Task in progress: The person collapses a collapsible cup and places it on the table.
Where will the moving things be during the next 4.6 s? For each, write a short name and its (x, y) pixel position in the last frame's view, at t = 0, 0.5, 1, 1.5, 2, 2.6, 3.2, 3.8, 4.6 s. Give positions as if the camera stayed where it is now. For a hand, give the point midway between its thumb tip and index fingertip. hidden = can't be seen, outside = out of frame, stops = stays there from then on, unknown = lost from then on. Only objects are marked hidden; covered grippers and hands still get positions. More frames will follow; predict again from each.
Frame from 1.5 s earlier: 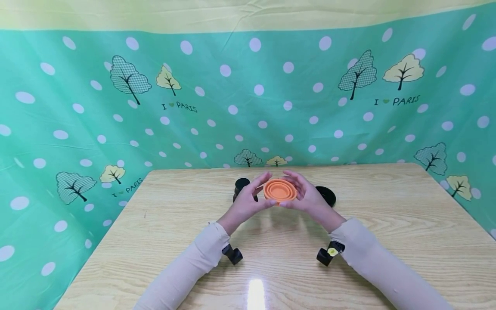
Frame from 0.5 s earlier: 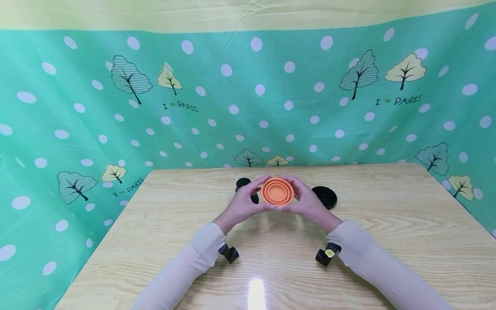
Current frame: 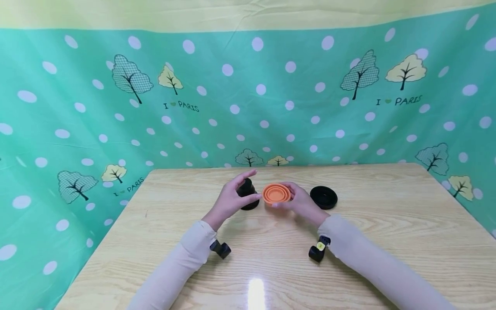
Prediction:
black collapsible cup: (248, 194) (248, 194) (248, 194) (248, 194) (252, 193) (252, 192) (259, 191) (268, 192) (278, 193)
left hand: (255, 183) (245, 178) (245, 181) (245, 181) (243, 181) (244, 182) (251, 184) (262, 188) (273, 195)
right hand: (274, 194) (274, 192) (274, 196) (276, 194) (277, 194) (279, 194) (278, 187) (272, 186) (279, 186)

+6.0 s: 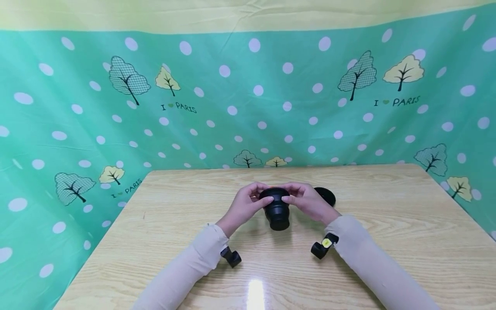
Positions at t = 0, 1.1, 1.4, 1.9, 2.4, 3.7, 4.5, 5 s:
black collapsible cup: (277, 208) (274, 202) (274, 200) (276, 196) (278, 190) (275, 194) (275, 202) (278, 196)
left hand: (269, 195) (266, 191) (266, 190) (264, 184) (265, 181) (264, 180) (269, 187) (267, 183)
right hand: (276, 193) (273, 189) (273, 188) (277, 182) (280, 179) (279, 185) (274, 189) (279, 184)

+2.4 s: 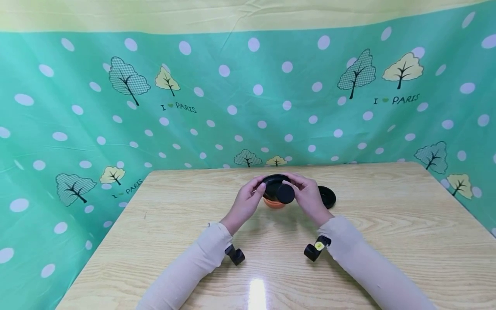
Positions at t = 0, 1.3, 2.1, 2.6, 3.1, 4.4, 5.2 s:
black collapsible cup: (278, 189) (275, 193) (275, 201) (278, 195) (279, 193) (274, 197) (276, 190)
right hand: (280, 178) (280, 184) (274, 188) (279, 183) (283, 180) (277, 187) (283, 181)

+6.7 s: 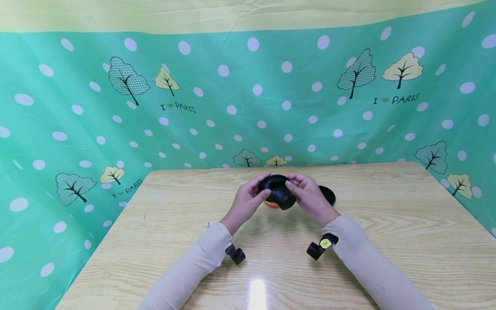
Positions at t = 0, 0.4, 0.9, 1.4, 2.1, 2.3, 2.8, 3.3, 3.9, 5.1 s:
right hand: (281, 181) (280, 181) (277, 183) (277, 182) (276, 185) (275, 186) (274, 188) (273, 190) (281, 180) (273, 188)

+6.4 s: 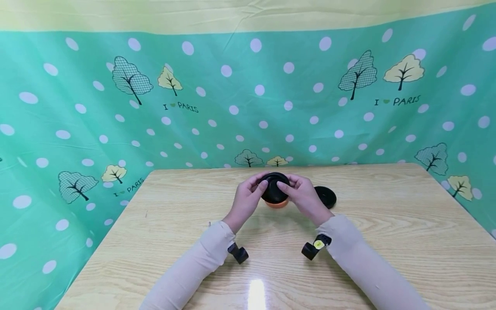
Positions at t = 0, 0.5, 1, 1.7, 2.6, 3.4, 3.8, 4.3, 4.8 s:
right hand: (274, 183) (273, 184) (270, 193) (272, 193) (275, 184) (272, 187) (271, 191) (279, 181) (276, 184)

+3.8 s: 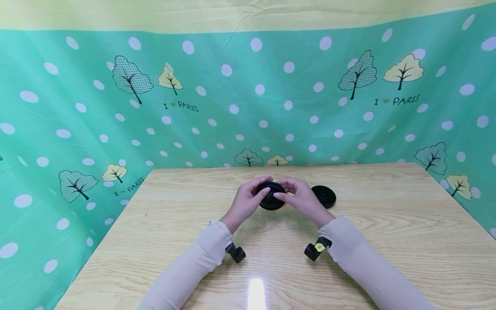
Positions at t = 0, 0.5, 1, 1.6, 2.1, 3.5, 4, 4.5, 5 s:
black collapsible cup: (271, 195) (275, 184) (273, 186) (273, 188) (273, 187) (274, 188) (272, 187) (270, 189) (255, 189)
left hand: (268, 183) (263, 176) (263, 178) (265, 180) (264, 180) (266, 188) (265, 187) (262, 188) (250, 189)
right hand: (272, 190) (279, 180) (277, 183) (277, 185) (277, 184) (278, 181) (277, 183) (272, 186) (279, 189)

